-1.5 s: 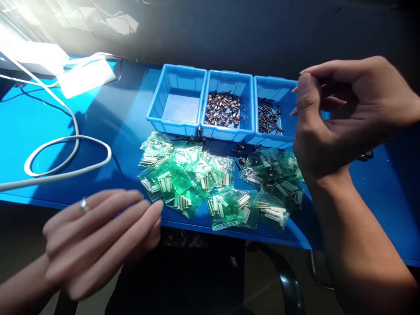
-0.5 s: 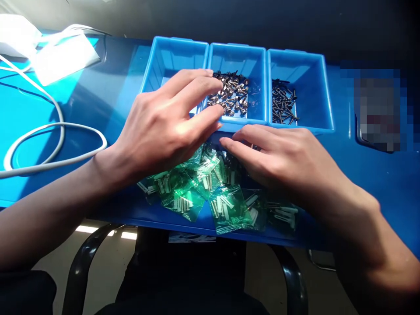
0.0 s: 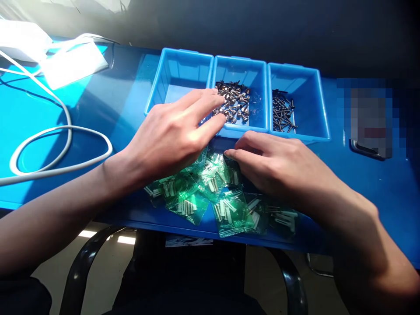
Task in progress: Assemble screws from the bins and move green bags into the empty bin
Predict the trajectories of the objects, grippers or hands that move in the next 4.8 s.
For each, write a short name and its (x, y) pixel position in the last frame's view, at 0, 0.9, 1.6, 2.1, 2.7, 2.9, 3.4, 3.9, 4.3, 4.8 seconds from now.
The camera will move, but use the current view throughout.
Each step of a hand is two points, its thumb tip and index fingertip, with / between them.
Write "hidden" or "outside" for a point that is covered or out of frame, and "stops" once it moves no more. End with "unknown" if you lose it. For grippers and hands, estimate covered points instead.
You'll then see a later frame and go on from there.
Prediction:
left hand: (212, 128)/(222, 118) (205, 126)/(217, 113) (209, 129)/(213, 120) (214, 130)/(216, 121) (209, 129)/(217, 121) (210, 128)/(216, 120) (212, 126)/(215, 113) (209, 121)/(216, 113) (211, 118)/(209, 115) (216, 134)/(223, 122)
right hand: (242, 161)/(231, 157) (238, 269)/(232, 242) (212, 253)/(215, 235) (216, 255)/(216, 234) (211, 251)/(210, 233) (209, 253)/(209, 234) (217, 276)/(208, 262) unknown

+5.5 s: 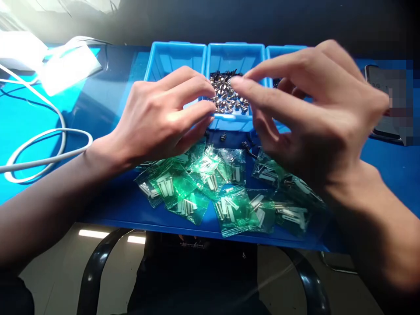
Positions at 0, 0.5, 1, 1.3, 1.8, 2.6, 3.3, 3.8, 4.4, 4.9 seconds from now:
small metal screw: hidden hidden hidden hidden hidden hidden hidden (208, 111) (237, 97) hidden
left hand: (206, 123)/(217, 108) (201, 128)/(218, 110) (201, 128)/(217, 106) (201, 128)/(218, 107) (201, 127)/(215, 113) (153, 81)/(180, 75) (181, 110)/(200, 106) (190, 114)/(201, 113) (191, 115)/(204, 112) (185, 110)/(200, 107)
right hand: (252, 115)/(231, 94) (228, 145)/(214, 138) (225, 151)/(215, 143) (247, 120)/(235, 110) (221, 157)/(209, 147) (226, 149)/(208, 138) (225, 145)/(214, 135) (237, 138)/(217, 114) (258, 113)/(235, 92) (229, 143)/(224, 142)

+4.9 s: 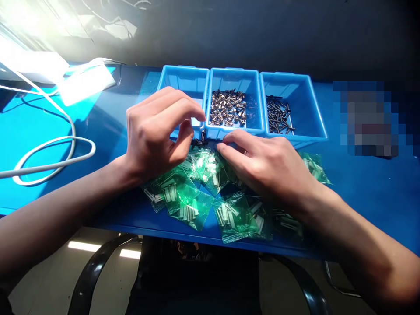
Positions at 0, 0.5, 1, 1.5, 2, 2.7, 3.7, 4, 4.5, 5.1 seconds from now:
small dark screw: hidden hidden hidden hidden hidden hidden (229, 146) (231, 156) (227, 153) hidden
left hand: (192, 123)/(205, 121) (215, 147)/(223, 132) (212, 142)/(225, 134) (205, 134)/(216, 118) (202, 137)/(217, 126) (201, 137)/(216, 126) (217, 158)/(226, 146) (219, 162)/(227, 151) (215, 157)/(223, 153) (212, 141)/(225, 127)
right hand: (230, 152)/(225, 152) (234, 151)/(223, 136) (237, 146)/(226, 134) (272, 108)/(263, 91) (264, 143)/(258, 133) (269, 152)/(251, 150) (249, 167)/(238, 154) (248, 170)/(241, 165) (245, 155)/(235, 156) (260, 163)/(255, 131)

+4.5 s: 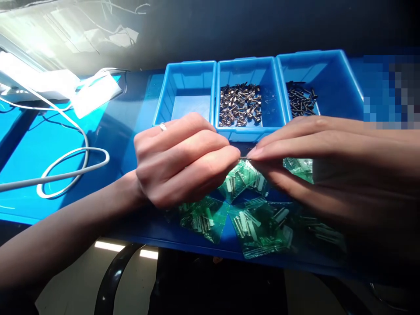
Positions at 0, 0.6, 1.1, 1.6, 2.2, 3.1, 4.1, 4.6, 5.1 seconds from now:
left hand: (229, 161)/(238, 157) (223, 144)/(239, 126) (187, 101)/(194, 90) (198, 118)/(211, 114) (202, 122)/(210, 120) (205, 128)/(214, 121) (215, 138)/(234, 124) (215, 138)/(235, 125) (214, 137)/(232, 125)
right hand: (267, 159)/(253, 160) (285, 166)/(277, 127) (270, 149)/(257, 133) (230, 164)/(213, 158) (219, 161)/(220, 159) (231, 158)/(223, 152) (287, 132)/(277, 124) (308, 103)/(294, 86) (274, 159)/(253, 151)

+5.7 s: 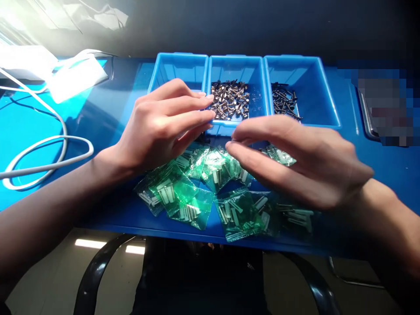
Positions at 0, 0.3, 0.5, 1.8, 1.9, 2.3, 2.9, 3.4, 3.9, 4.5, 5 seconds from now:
left hand: (205, 131)/(219, 119) (207, 131)/(219, 116) (207, 129)/(220, 116) (202, 115)/(219, 100) (203, 117)/(218, 97) (203, 121)/(218, 99) (203, 121)/(218, 97) (203, 124)/(219, 99) (202, 128)/(219, 105) (205, 134)/(219, 114) (216, 153)/(229, 127)
right hand: (238, 157)/(229, 137) (250, 157)/(237, 148) (262, 130)/(252, 108) (230, 162)/(201, 149) (229, 162)/(201, 149) (233, 155)/(209, 143) (233, 154)/(215, 144) (237, 153)/(224, 146) (236, 151)/(231, 145) (234, 152)/(236, 148) (238, 152)/(230, 148)

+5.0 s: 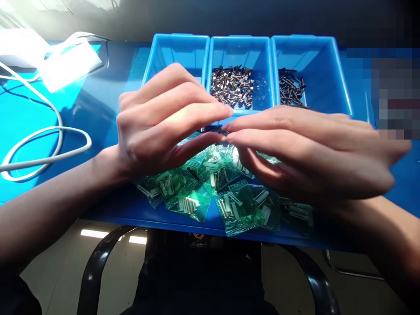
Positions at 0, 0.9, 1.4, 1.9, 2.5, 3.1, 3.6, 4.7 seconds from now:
empty blue plastic bin: (177, 68) (177, 68) (177, 68) (177, 68) (177, 68) (174, 66) (173, 61) (172, 59)
left hand: (217, 144)/(232, 115) (210, 153)/(227, 127) (215, 144)/(221, 126) (205, 128)/(218, 111) (191, 94)/(206, 86) (181, 80)/(193, 77) (173, 81)/(188, 78) (172, 86)/(189, 84)

